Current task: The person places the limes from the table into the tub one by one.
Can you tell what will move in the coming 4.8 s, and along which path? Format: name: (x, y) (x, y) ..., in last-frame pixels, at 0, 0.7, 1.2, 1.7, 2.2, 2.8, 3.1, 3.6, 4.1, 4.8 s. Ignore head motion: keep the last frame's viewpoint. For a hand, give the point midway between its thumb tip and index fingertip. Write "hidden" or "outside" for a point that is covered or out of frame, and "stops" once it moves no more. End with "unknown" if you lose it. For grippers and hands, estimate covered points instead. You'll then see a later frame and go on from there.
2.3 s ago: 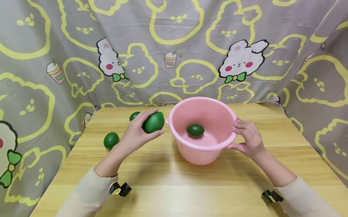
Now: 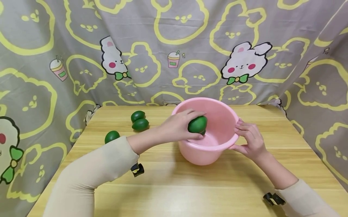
green lime: (197, 125) (215, 142) stops
left hand: (206, 127) (197, 123) (183, 119) (170, 124) (159, 127) (152, 129) (149, 131) (140, 134) (136, 133) (126, 130)

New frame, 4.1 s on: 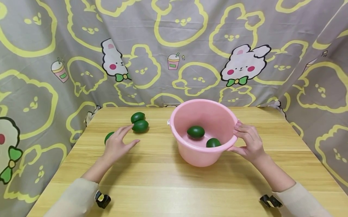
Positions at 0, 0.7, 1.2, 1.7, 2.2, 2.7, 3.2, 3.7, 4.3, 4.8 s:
green lime: (111, 139) (111, 139) (111, 139) (114, 138) (115, 138) (118, 138) (121, 139) (124, 140) (129, 142) (132, 143)
left hand: (136, 134) (126, 131) (119, 133) (115, 138) (115, 138) (118, 138) (122, 138) (126, 140) (131, 142) (136, 143)

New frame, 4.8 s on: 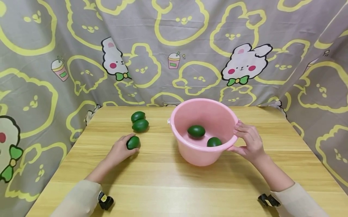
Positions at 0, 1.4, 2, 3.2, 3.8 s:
green lime: (133, 143) (141, 142) (144, 140) (151, 138) (153, 137)
left hand: (136, 142) (146, 141) (149, 139) (157, 137) (159, 137)

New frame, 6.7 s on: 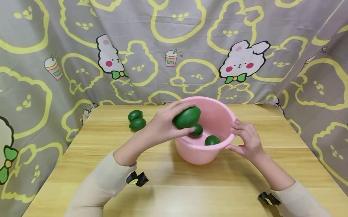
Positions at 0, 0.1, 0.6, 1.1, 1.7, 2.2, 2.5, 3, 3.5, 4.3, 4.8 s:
green lime: (186, 118) (189, 119) (194, 122) (184, 139) stops
left hand: (195, 118) (197, 119) (202, 123) (203, 124) (200, 123) (189, 120) (184, 118) (173, 117) (165, 115) (154, 112) (146, 109)

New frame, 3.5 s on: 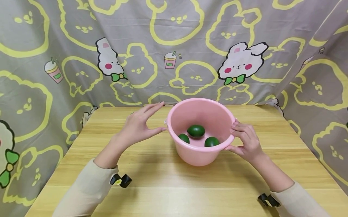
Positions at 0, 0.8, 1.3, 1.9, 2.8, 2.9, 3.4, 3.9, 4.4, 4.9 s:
left hand: (164, 117) (153, 114) (145, 111) (141, 112) (137, 117) (138, 118) (141, 122) (140, 125) (140, 127) (143, 126)

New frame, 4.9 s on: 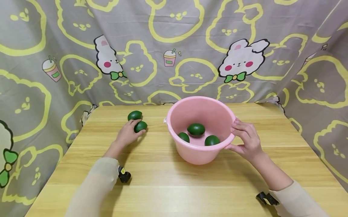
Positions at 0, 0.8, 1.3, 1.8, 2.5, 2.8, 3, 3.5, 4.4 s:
green lime: (140, 127) (141, 127) (139, 126) (137, 126) (137, 126) (136, 124) (138, 124) (139, 124) (150, 124)
left hand: (143, 125) (143, 125) (142, 125) (141, 125) (141, 124) (141, 123) (143, 123) (144, 123) (157, 124)

